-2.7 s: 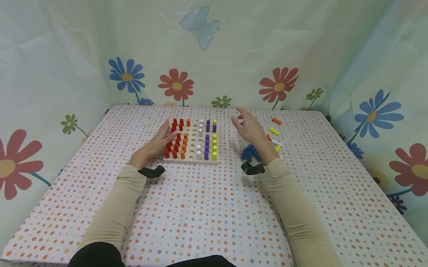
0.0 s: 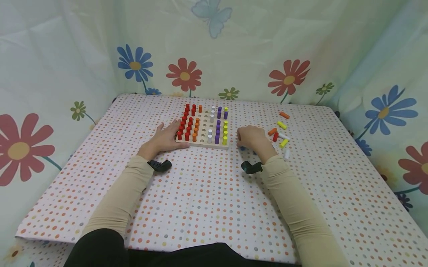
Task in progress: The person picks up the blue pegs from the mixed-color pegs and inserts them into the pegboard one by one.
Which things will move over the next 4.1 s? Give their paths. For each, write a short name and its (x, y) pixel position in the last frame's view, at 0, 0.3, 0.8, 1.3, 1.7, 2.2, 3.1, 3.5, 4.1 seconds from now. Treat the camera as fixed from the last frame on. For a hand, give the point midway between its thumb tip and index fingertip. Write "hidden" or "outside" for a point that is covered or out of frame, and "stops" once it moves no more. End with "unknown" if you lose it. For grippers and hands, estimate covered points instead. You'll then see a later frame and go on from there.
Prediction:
blue peg: hidden (238, 131) (232, 117) (204, 126) (201, 138) hidden hidden (202, 138) (202, 138)
right hand: (249, 143) (245, 134) (239, 119) (213, 125) (209, 137) (209, 140) (208, 143) (223, 137) (272, 137)

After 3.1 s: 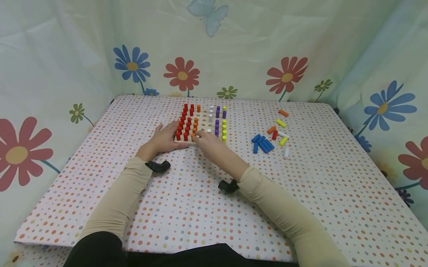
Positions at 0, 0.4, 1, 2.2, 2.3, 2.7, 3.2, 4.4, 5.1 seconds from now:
blue peg: (261, 139) (261, 139) (261, 139) (259, 141) (259, 141) (260, 141) (260, 141) (247, 125) (224, 114)
right hand: (206, 143) (222, 136) (271, 135) (272, 141) (272, 141) (272, 143) (271, 142) (258, 124) (236, 113)

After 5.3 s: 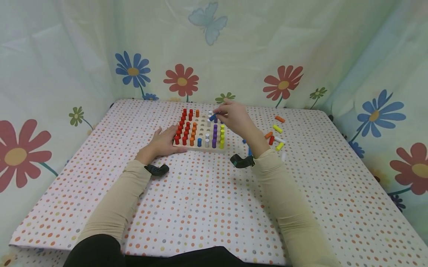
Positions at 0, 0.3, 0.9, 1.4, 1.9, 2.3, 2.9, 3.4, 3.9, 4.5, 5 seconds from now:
blue peg: (213, 117) (201, 121) (200, 133) stops
right hand: (225, 116) (212, 118) (208, 129) (207, 133) (207, 133) (207, 135) (208, 136) (213, 126) (257, 128) (259, 137) (257, 138)

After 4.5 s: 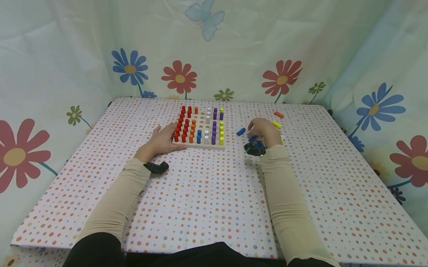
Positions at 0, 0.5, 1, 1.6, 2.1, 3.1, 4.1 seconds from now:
blue peg: (241, 131) (241, 131) (237, 133) (240, 126) (240, 116) (220, 116) (199, 126)
right hand: (258, 133) (256, 135) (248, 133) (250, 129) (249, 116) (229, 116) (209, 124)

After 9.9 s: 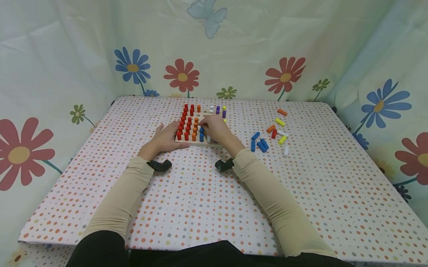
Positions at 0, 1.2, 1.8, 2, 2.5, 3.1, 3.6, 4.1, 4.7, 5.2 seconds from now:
right hand: (209, 125) (209, 125) (230, 115) (244, 122) (255, 138) (259, 139) (257, 139) (259, 138) (258, 135) (257, 134)

